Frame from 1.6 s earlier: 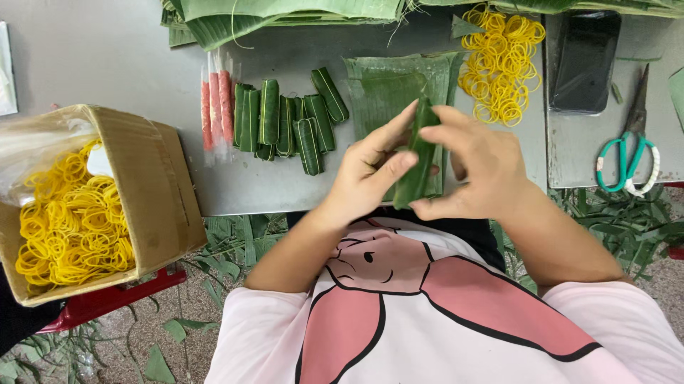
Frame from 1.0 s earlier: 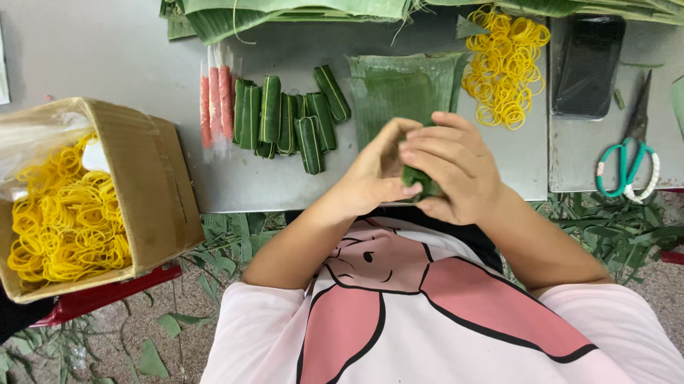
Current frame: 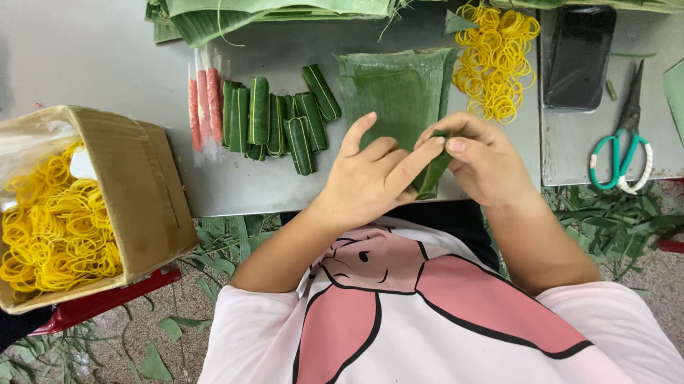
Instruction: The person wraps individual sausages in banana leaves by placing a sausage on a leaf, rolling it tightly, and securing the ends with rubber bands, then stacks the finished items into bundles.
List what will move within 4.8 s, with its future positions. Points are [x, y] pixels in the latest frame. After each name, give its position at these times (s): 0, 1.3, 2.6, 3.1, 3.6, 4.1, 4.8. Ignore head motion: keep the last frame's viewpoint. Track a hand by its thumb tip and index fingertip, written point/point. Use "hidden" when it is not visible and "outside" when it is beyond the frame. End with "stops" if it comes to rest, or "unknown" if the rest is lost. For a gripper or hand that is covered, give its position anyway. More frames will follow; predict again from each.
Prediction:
banana leaf wrapped roll: [433, 167] [403, 142] [377, 174] [382, 165] [283, 133] hidden hidden
bundle of leaf-wrapped rolls: [269, 121] [269, 121] [269, 121] [269, 121] [269, 121] [261, 101] [280, 108]
yellow rubber band: hidden [422, 130] [405, 133] [382, 169] hidden hidden hidden
left hand: [412, 187]/[437, 137] [404, 181]/[400, 101] [409, 180]/[352, 151] [401, 202]/[373, 113] [300, 171]/[272, 95] [278, 93]/[216, 56] [267, 95]/[238, 74]
right hand: [455, 141]/[438, 138] [425, 135]/[432, 132] [407, 145]/[397, 105] [392, 181]/[380, 150] [329, 151]/[339, 131] [299, 155]/[294, 82] [278, 116]/[305, 53]

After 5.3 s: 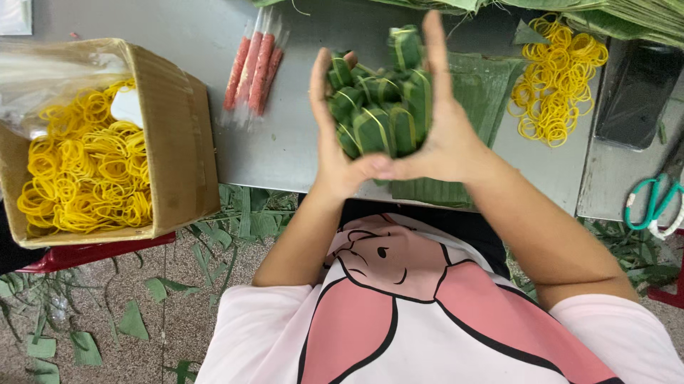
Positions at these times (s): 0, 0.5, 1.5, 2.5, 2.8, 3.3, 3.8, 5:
bundle of leaf-wrapped rolls: [379, 105] [467, 128] [446, 161] [471, 148] [466, 141] [452, 148] [449, 148] [297, 209]
left hand: [391, 167]/[319, 59] [453, 195]/[410, 75] [436, 230]/[419, 105] [467, 216]/[443, 81] [462, 206]/[436, 81] [443, 202]/[436, 99] [441, 200]/[427, 107] [335, 218]/[261, 209]
right hand: [380, 172]/[442, 24] [442, 193]/[546, 69] [439, 224]/[493, 109] [451, 206]/[527, 87] [445, 205]/[518, 93] [444, 196]/[485, 95] [445, 197]/[443, 124] [526, 107]/[529, 106]

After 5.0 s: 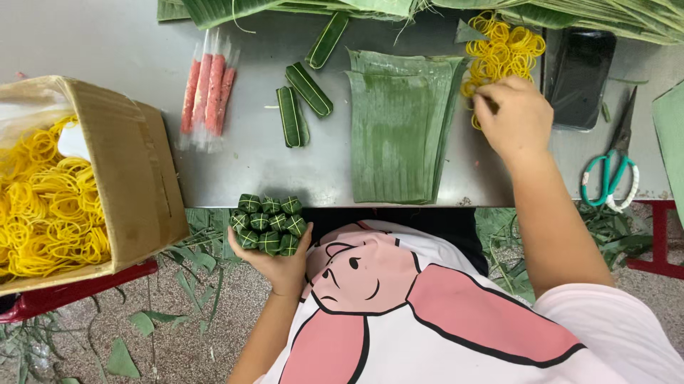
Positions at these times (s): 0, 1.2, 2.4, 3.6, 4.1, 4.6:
bundle of leaf-wrapped rolls: [267, 224] [270, 198] [266, 195] [416, 134] [419, 135] [505, 31]
yellow rubber band: [478, 112] hidden [276, 231] hidden hidden hidden
left hand: [309, 228]/[231, 228] [277, 219]/[251, 212] [317, 210]/[219, 204] [396, 171]/[397, 147] [409, 174]/[404, 100] [406, 142]/[384, 88]
right hand: [477, 97]/[480, 96] [242, 274]/[240, 268] [317, 188]/[296, 168] [419, 164]/[438, 146] [419, 191]/[444, 83] [562, 27]/[518, 9]

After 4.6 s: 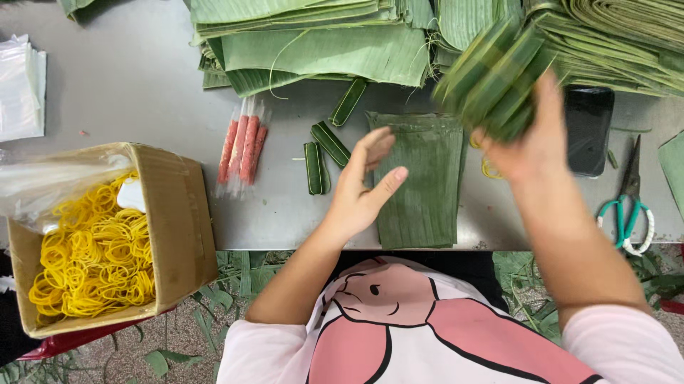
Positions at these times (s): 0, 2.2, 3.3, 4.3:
large banana leaf: hidden outside [369, 103] [621, 124]
left hand: [408, 178]/[388, 130] outside [353, 127]/[358, 116] unknown
right hand: [543, 77]/[506, 61] outside [430, 146]/[419, 131] [587, 221]/[562, 224]

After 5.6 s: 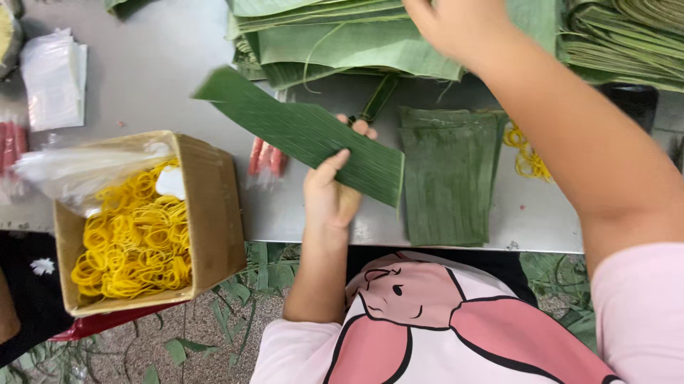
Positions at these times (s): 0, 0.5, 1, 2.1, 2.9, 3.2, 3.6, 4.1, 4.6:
narrow banana leaf strip: [305, 133] [315, 135] [326, 136] [269, 54] [402, 193] [413, 233] [427, 215] [448, 169] [425, 165]
banana leaf piece: hidden hidden hidden [428, 18] [433, 235] [428, 230] [446, 208] [489, 162] [457, 148]
pink sausage in plastic wrap: [255, 156] [255, 156] [255, 156] [255, 156] [255, 156] [255, 156] [255, 156] [255, 156] [251, 120]
left hand: [343, 155]/[340, 119] [333, 149]/[345, 122] [333, 140]/[349, 116] [294, 56]/[310, 33] [387, 154]/[416, 157] [433, 203]/[441, 188] [424, 193]/[411, 186] [365, 198]/[353, 193] [251, 130]/[241, 126]

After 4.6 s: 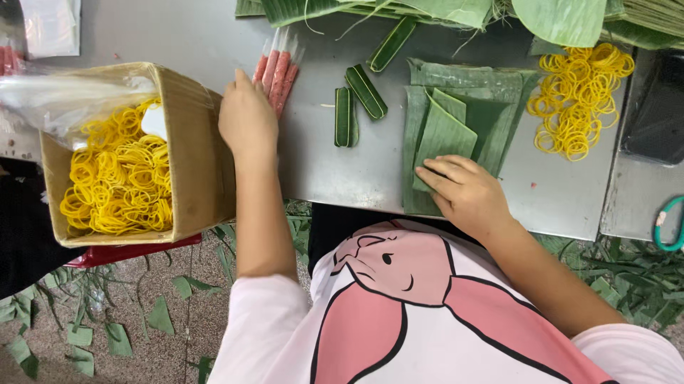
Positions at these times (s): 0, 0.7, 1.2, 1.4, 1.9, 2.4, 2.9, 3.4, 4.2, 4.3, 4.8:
narrow banana leaf strip: [444, 139] [449, 129] [452, 142] [457, 139] [452, 139] [448, 135] [445, 145] [455, 142] [450, 139] [447, 136] [449, 113]
banana leaf piece: [481, 123] [494, 119] [494, 119] [494, 119] [494, 119] [486, 119] [484, 132] [465, 141] [456, 138] [454, 134] [454, 114]
pink sausage in plastic wrap: [259, 73] [424, 153] [448, 175] [450, 170] hidden hidden hidden hidden hidden hidden hidden
left hand: [258, 84]/[247, 78] [413, 151]/[413, 129] [423, 165]/[407, 174] [431, 166]/[420, 170] [442, 163]/[441, 145] [442, 159]/[441, 146] [424, 211]/[435, 188] [444, 148]/[439, 138] [441, 154]/[441, 134] [440, 150]/[439, 131] [443, 131]/[447, 98]
right hand: [433, 189]/[419, 169] [462, 169]/[448, 153] [467, 179]/[478, 194] [464, 175]/[477, 178] [460, 171]/[461, 156] [465, 166]/[461, 152] [461, 182]/[457, 156] [459, 162]/[467, 144] [454, 158]/[454, 137] [453, 151]/[455, 132] [457, 134]/[458, 106]

